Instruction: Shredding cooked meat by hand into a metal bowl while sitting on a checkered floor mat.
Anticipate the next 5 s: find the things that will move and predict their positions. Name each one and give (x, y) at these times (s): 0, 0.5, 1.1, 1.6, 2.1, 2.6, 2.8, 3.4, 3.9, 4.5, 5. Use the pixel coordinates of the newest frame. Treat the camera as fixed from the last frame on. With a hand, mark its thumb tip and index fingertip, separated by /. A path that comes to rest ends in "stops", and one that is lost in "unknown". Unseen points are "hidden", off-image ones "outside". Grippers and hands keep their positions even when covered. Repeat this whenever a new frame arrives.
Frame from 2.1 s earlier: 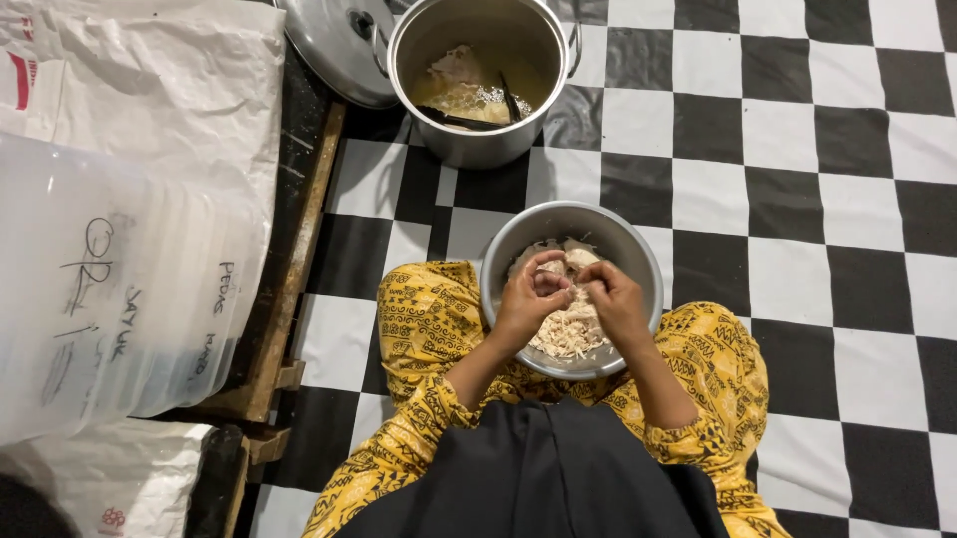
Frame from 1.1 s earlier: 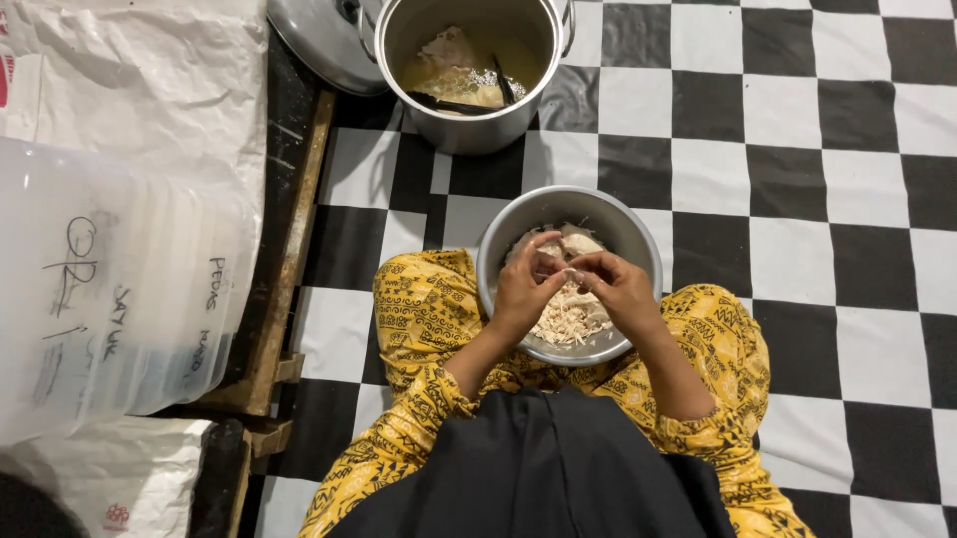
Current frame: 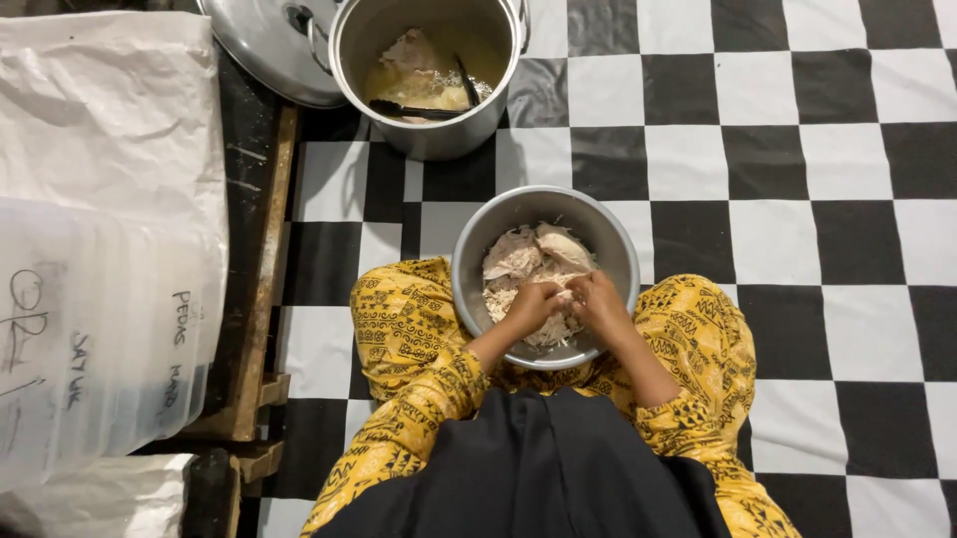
small piece of cooked chicken: (565, 294) (542, 274) (517, 271) (528, 277) stops
left hand: (563, 302)/(566, 295) (539, 286)/(535, 272) (512, 278)/(515, 263) (534, 288)/(526, 273) (529, 283)/(519, 272) (532, 291)/(524, 280) (525, 284)/(520, 276) (535, 290)/(526, 278) (529, 283)/(519, 269) (540, 290)/(529, 275) (536, 293)/(529, 270)
right hand: (574, 303)/(568, 286) (548, 282)/(548, 262) (558, 258)/(556, 246) (540, 281)/(541, 271) (539, 288)/(535, 276) (540, 287)/(539, 271) (557, 277)/(550, 267) (545, 286)/(541, 273) (546, 293)/(545, 267) (549, 284)/(545, 271) (556, 280)/(551, 266)

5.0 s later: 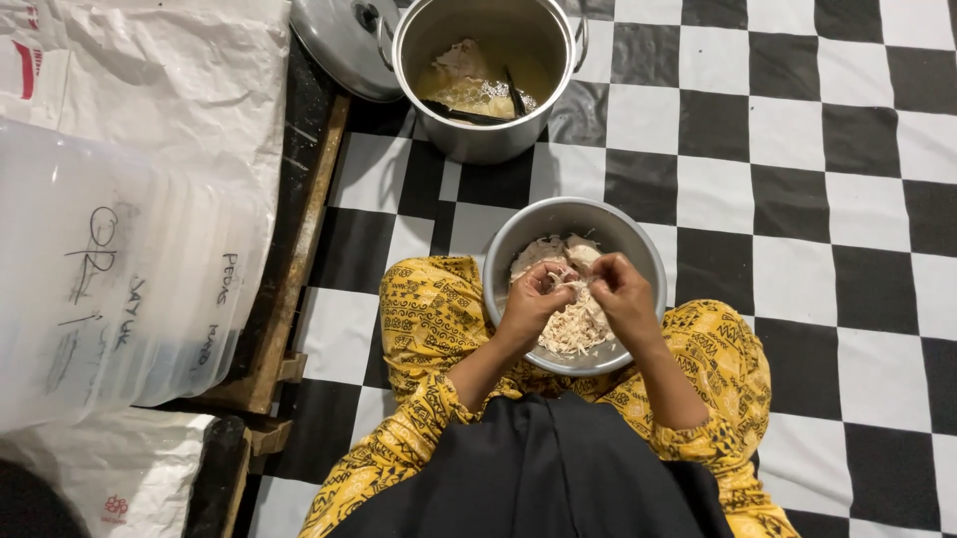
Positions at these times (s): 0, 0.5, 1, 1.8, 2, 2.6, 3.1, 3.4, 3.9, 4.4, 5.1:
left hand: (575, 296)/(571, 273) (574, 286)/(569, 273) (572, 283)/(566, 273) (577, 289)/(570, 276) (582, 293)/(571, 284) (575, 281)/(573, 278) (571, 285)/(573, 246) (571, 293)/(577, 243) (573, 300)/(580, 259) stops
right hand: (594, 288)/(590, 274) (595, 284)/(593, 276) (584, 291)/(584, 278) (601, 287)/(592, 257) (593, 293)/(591, 257) (609, 277)/(610, 252) (574, 289)/(582, 270) (578, 281)/(585, 273) (581, 286)/(579, 277) (576, 292)/(581, 268) (590, 287)/(587, 269)

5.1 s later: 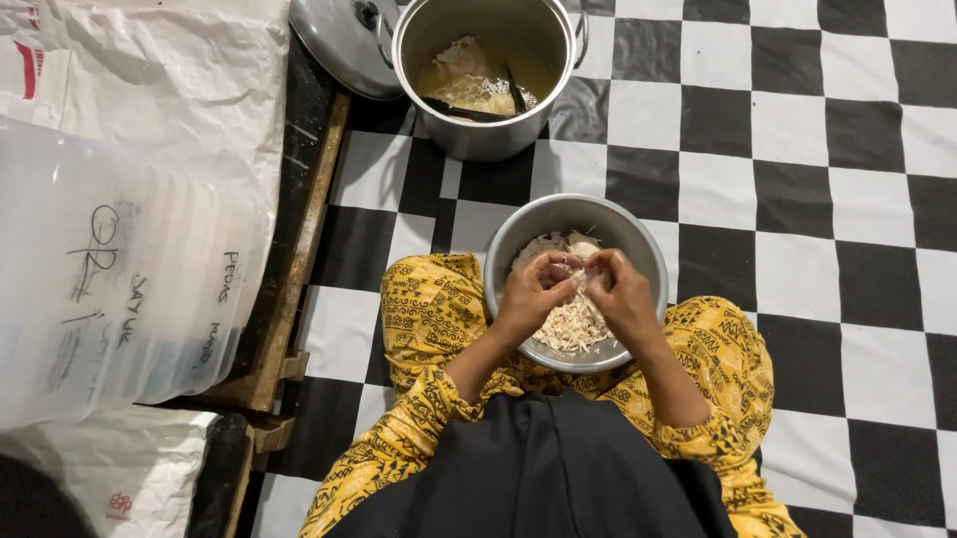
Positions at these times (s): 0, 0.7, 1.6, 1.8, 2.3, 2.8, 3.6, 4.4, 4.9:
right hand: (591, 286)/(588, 268) (613, 280)/(600, 267) (590, 284)/(589, 271) (585, 285)/(588, 274) (589, 289)/(587, 269) (588, 277)/(593, 263) (606, 279)/(600, 260) (588, 291)/(586, 275) (614, 279)/(601, 267)

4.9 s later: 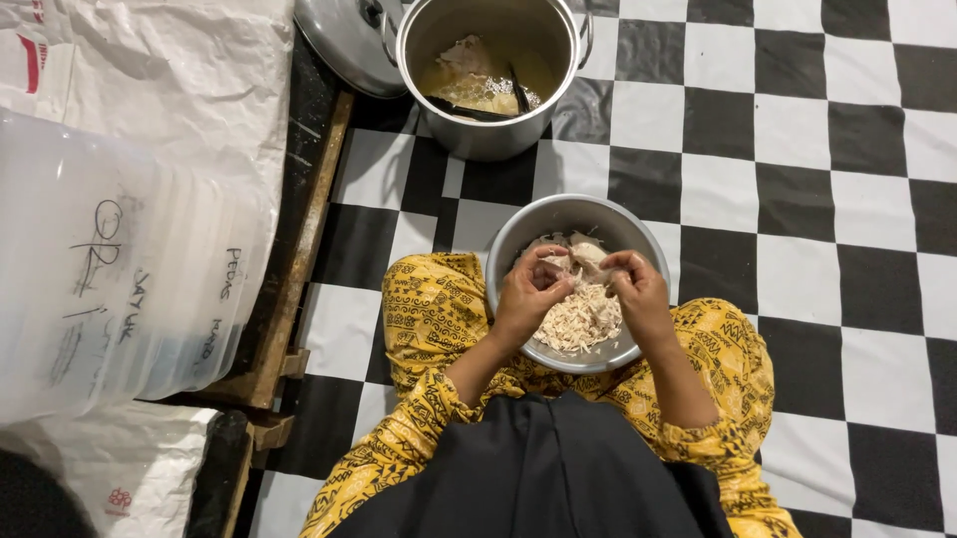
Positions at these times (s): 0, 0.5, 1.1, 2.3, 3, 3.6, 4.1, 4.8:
left hand: (573, 283)/(565, 251) (573, 291)/(577, 251) (576, 296)/(572, 288) (578, 287)/(571, 251) (583, 276)/(568, 235) (581, 282)/(573, 277) stops
right hand: (615, 279)/(602, 267) (582, 290)/(583, 271) (583, 278)/(589, 270) (580, 289)/(582, 272) (573, 295)/(578, 275) (596, 290)/(596, 252) (596, 277)/(603, 253) (584, 284)/(588, 269)

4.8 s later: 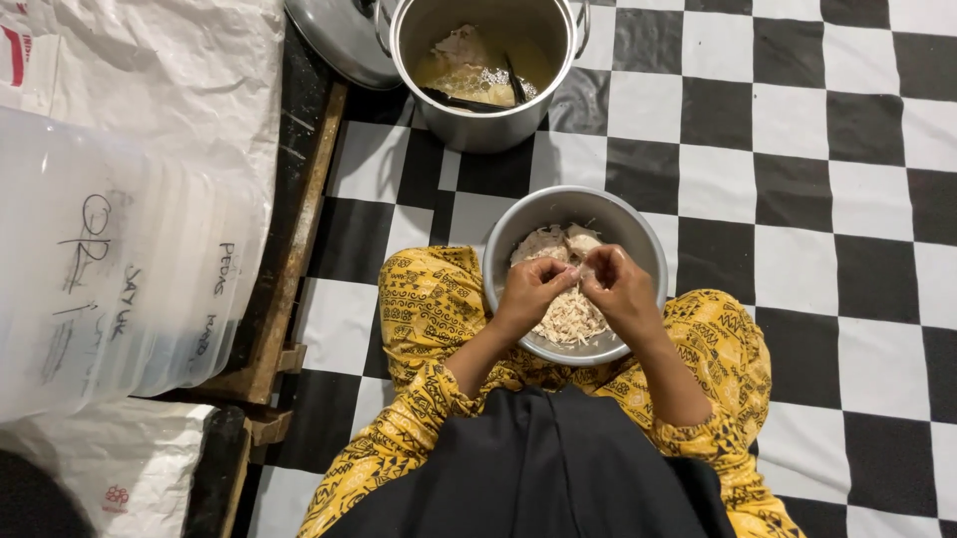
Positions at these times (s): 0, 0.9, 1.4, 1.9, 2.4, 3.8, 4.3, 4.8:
small piece of cooked chicken: (579, 272) (634, 267) (599, 290) (575, 270) (639, 279) (641, 282) (592, 290) (591, 283)
left hand: (580, 276)/(577, 274) (566, 304)/(559, 302) (594, 297)/(588, 292) (572, 282)/(566, 276) (571, 291)/(569, 293) (620, 315)/(613, 295) (595, 315)/(586, 286) (589, 286)/(581, 273)
right hand: (582, 281)/(586, 265) (631, 265)/(625, 256) (603, 299)/(606, 281) (625, 282)/(622, 262) (643, 288)/(627, 266) (636, 290)/(635, 265) (601, 292)/(608, 281) (603, 285)/(602, 263)

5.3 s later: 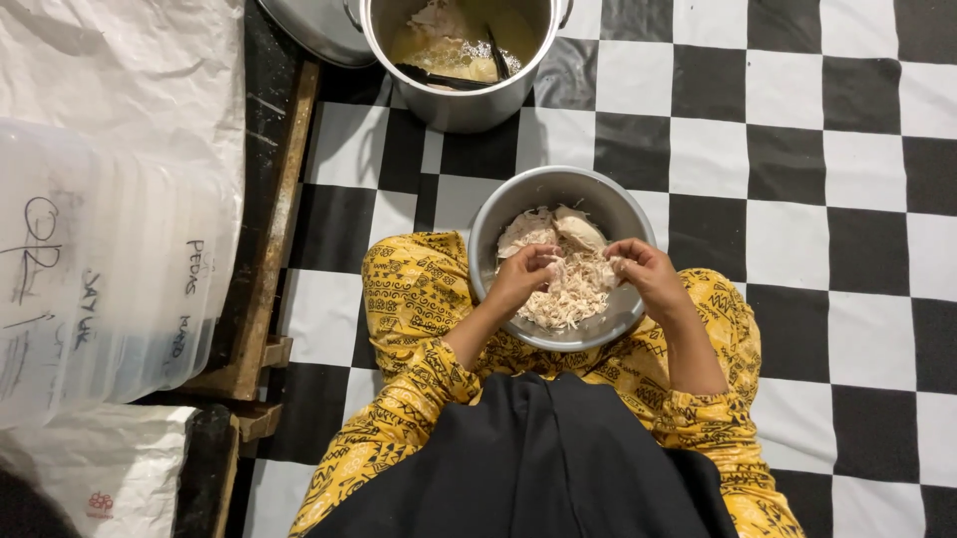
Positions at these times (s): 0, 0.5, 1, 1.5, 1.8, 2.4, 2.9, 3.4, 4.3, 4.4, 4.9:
small piece of cooked chicken: (558, 267) (561, 260) (533, 267) (564, 268) (564, 262) (558, 261) (561, 263) (563, 261) (561, 254) stops
left hand: (552, 273)/(555, 245) (558, 264)/(550, 233) (537, 277)/(534, 276) (555, 276)/(557, 275) (559, 271)/(558, 275) (553, 270)/(560, 262) (557, 262)/(552, 246) (564, 265)/(558, 248) (544, 256)/(552, 235) stops
right hand: (614, 266)/(608, 250) (564, 270)/(562, 252) (604, 280)/(596, 275) (585, 281)/(579, 271) (565, 272)/(564, 253) (553, 264)/(557, 247) (558, 271)/(560, 258) (567, 265)/(566, 253) (583, 259)/(586, 252) (581, 261)/(582, 254) (554, 260)/(552, 249)

